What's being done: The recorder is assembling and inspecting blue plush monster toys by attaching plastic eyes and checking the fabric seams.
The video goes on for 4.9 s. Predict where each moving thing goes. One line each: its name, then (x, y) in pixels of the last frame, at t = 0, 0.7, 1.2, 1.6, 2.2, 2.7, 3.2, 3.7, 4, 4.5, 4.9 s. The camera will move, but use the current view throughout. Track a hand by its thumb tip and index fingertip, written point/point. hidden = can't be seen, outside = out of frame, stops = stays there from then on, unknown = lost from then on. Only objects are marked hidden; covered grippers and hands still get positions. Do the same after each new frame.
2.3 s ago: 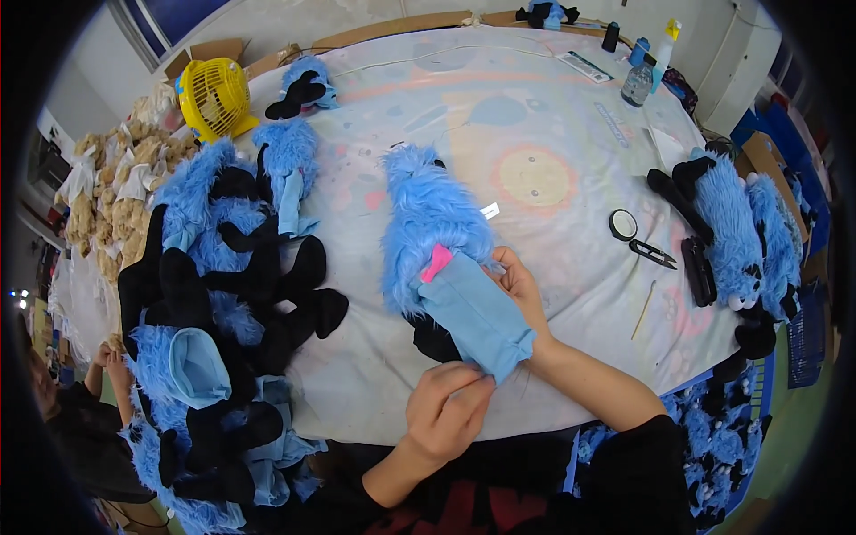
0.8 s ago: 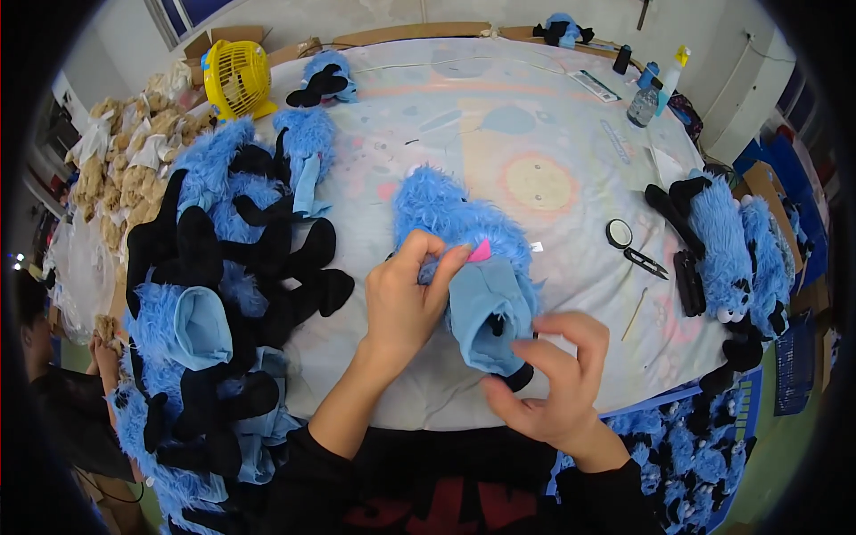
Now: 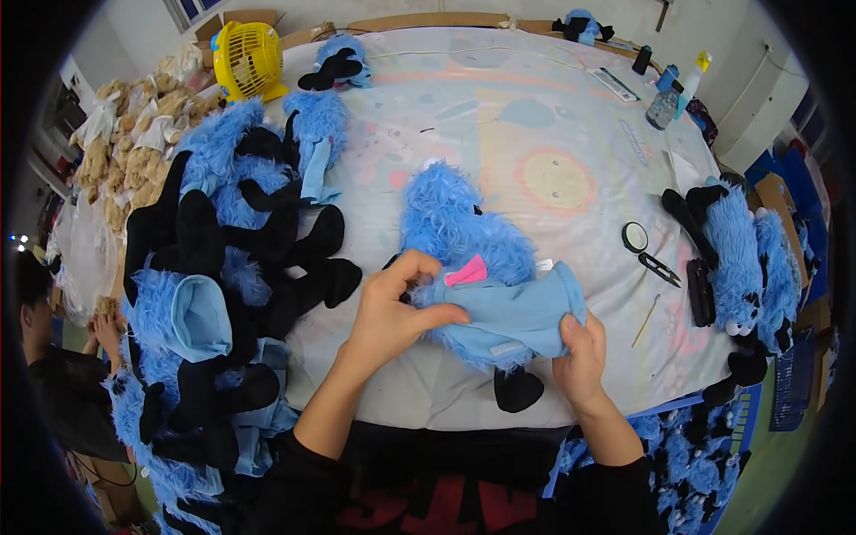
blue plush monster toy: (471, 262) (460, 273) (447, 274) (461, 316) hidden outside hidden hidden hidden hidden hidden
left hand: (464, 304)/(439, 287) (444, 405)/(413, 399) (393, 402)/(388, 401) (473, 312)/(458, 273) unknown
right hand: (556, 325)/(533, 313) (463, 399)/(463, 358) (487, 396)/(473, 383) (432, 451)/(408, 457) (441, 476)/(425, 466) (450, 465)/(435, 463) (530, 442)/(516, 439) (548, 483)/(546, 483) (566, 466)/(568, 466) (625, 467)/(629, 465) (739, 464)/(747, 441)

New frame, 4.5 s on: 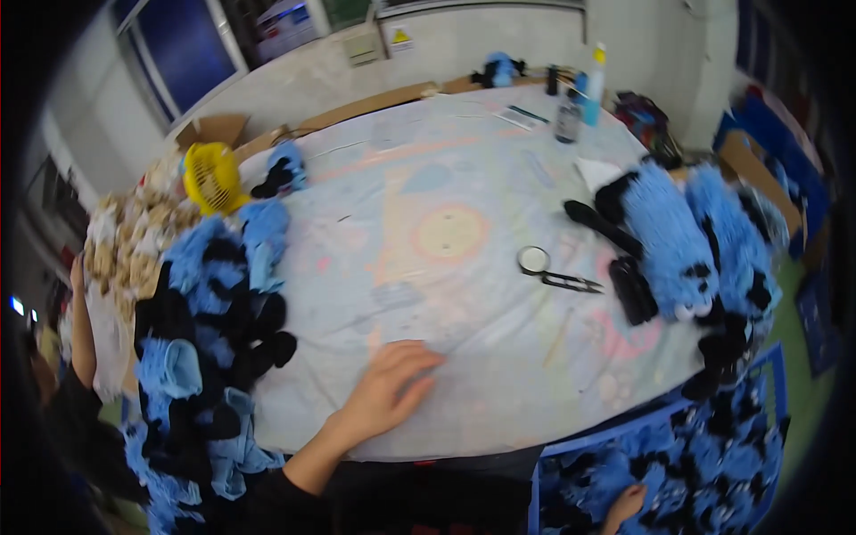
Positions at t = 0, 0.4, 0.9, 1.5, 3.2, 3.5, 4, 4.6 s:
blue plush monster toy: hidden (734, 415) (389, 412) (369, 453) (358, 422) (359, 414) (357, 412) (354, 424)
clear plastic film: hidden hidden hidden (373, 366) (312, 339) (346, 345) (342, 345) (332, 332)
left hand: (431, 383)/(444, 361) (413, 347)/(435, 326) (348, 321)/(382, 305) (302, 359)/(357, 337) (276, 299)/(282, 296) (323, 344)/(322, 333) (330, 349)/(329, 340) (322, 329)/(320, 318)
right hand: (639, 488)/(645, 485) (730, 463)/(737, 433) (435, 428)/(420, 406) (450, 482)/(456, 484) (351, 373)/(344, 330) (357, 356)/(349, 325) (357, 354)/(350, 326) (344, 390)/(334, 347)

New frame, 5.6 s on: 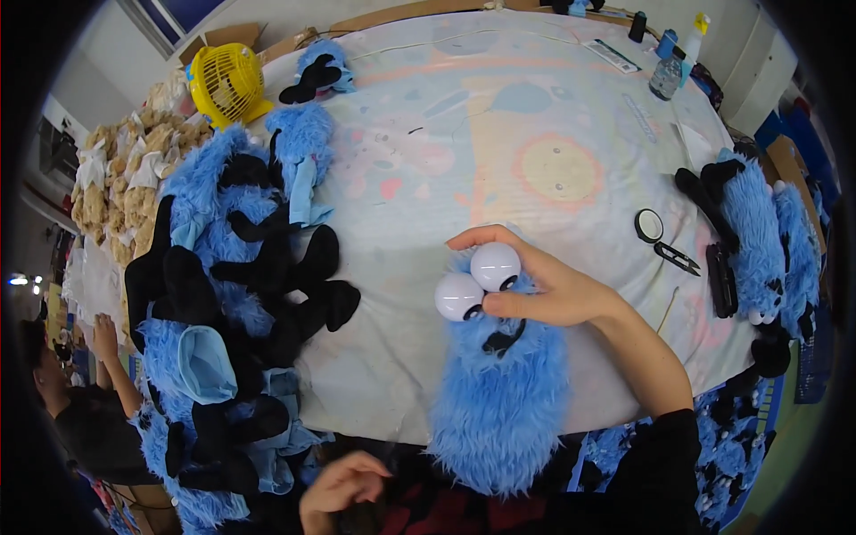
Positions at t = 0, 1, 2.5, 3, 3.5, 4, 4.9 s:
blue plush monster toy: (499, 388) (480, 394) (475, 400) (468, 400) (486, 385) (488, 396) (500, 373)
left hand: (369, 478)/(386, 467) (399, 322)/(395, 265) (451, 360)/(436, 316) (462, 349)/(451, 305) (472, 325)/(454, 283) (480, 323)/(470, 305) (474, 311)/(471, 283)
right hand: (483, 324)/(457, 266) (455, 310)/(469, 279) (473, 333)/(455, 295) (481, 335)/(465, 292) (509, 314)/(498, 289) (499, 300)/(508, 261) (525, 271)/(513, 240)

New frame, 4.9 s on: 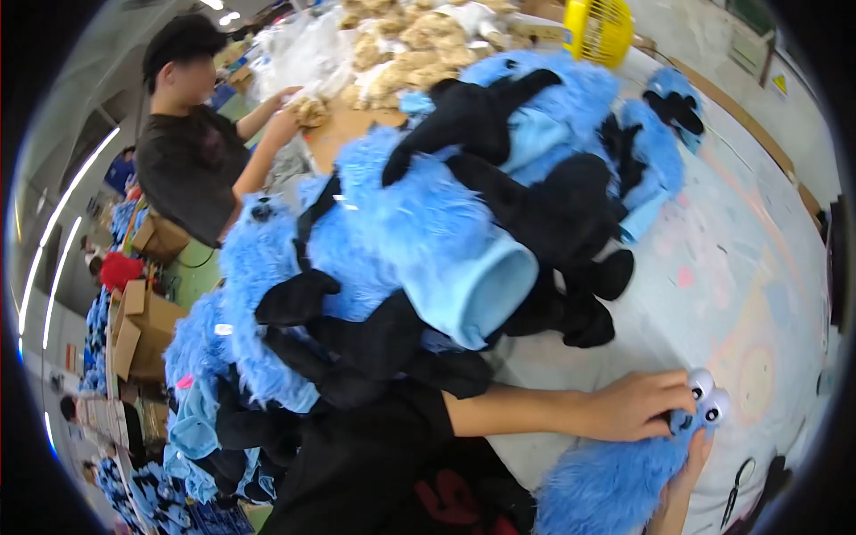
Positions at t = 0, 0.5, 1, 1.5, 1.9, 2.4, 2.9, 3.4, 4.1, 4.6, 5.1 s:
blue plush monster toy: (618, 479) (610, 475) (608, 469) (614, 460) (612, 474) (611, 480) (605, 486) (610, 484) (616, 483) (633, 373) (619, 326)
left hand: (659, 430)/(684, 415) (629, 414)/(656, 404) (664, 434)/(686, 409) (659, 429)/(677, 407) (666, 437)/(654, 416) (669, 407)/(651, 419) (652, 414)/(645, 422) (641, 423)/(639, 428) (638, 432)/(644, 417) (624, 306)/(643, 302) (566, 232)/(598, 230)
right hand: (697, 431)/(700, 396) (665, 429)/(697, 384) (679, 427)/(701, 398) (690, 418)/(696, 387) (688, 429)/(712, 399) (677, 426)/(714, 394) (645, 433)/(667, 436) (638, 442)/(658, 436) (672, 436)/(671, 438) (661, 434)/(665, 412) (684, 442)/(692, 445)

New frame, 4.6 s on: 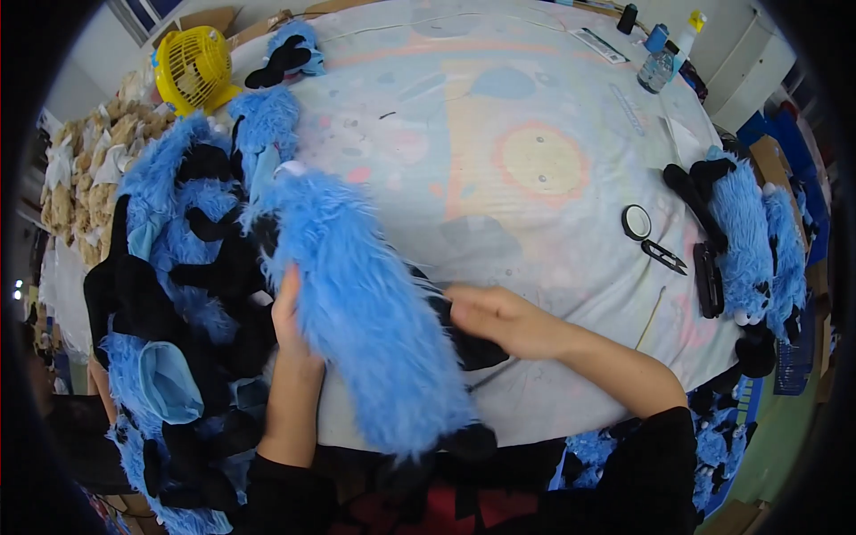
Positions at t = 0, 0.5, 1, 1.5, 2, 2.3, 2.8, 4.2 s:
blue plush monster toy: (361, 305) (292, 295) (421, 290) (472, 247) (447, 231) (443, 231) (456, 225) (416, 238)
left hand: (299, 269)/(330, 239) (224, 266)/(248, 235) (345, 290)/(372, 226) (411, 328)/(418, 331) (378, 286)/(395, 279) (407, 309)/(418, 282) (427, 339)/(440, 298) (398, 305)/(368, 274)
right hand: (456, 319)/(438, 298) (495, 299)/(502, 296) (466, 288)/(459, 248) (491, 249)/(502, 203) (492, 260)/(502, 206) (464, 325)/(444, 288) (487, 305)/(473, 274) (416, 333)/(406, 327)

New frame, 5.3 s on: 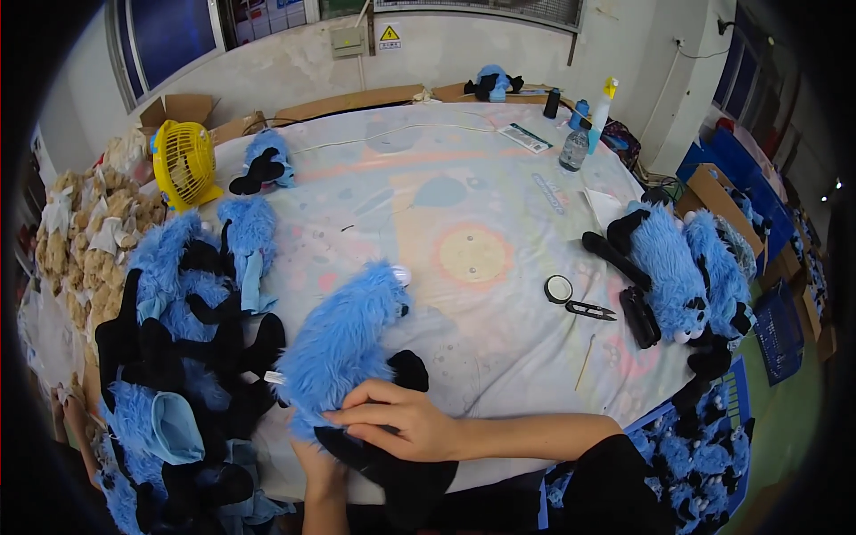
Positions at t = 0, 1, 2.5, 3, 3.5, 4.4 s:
blue plush monster toy: (341, 348) (350, 373) (335, 357) stops
left hand: (334, 409)/(331, 388) (335, 473)/(317, 471) (333, 427)/(339, 421) (336, 418)/(335, 408) (341, 433)/(333, 433) (403, 460)/(395, 452)
right hand: (360, 424)/(337, 420) (376, 364)/(363, 330) (369, 425)/(351, 387) (360, 409)/(361, 378) (361, 379)/(373, 365) (362, 363)/(369, 354)

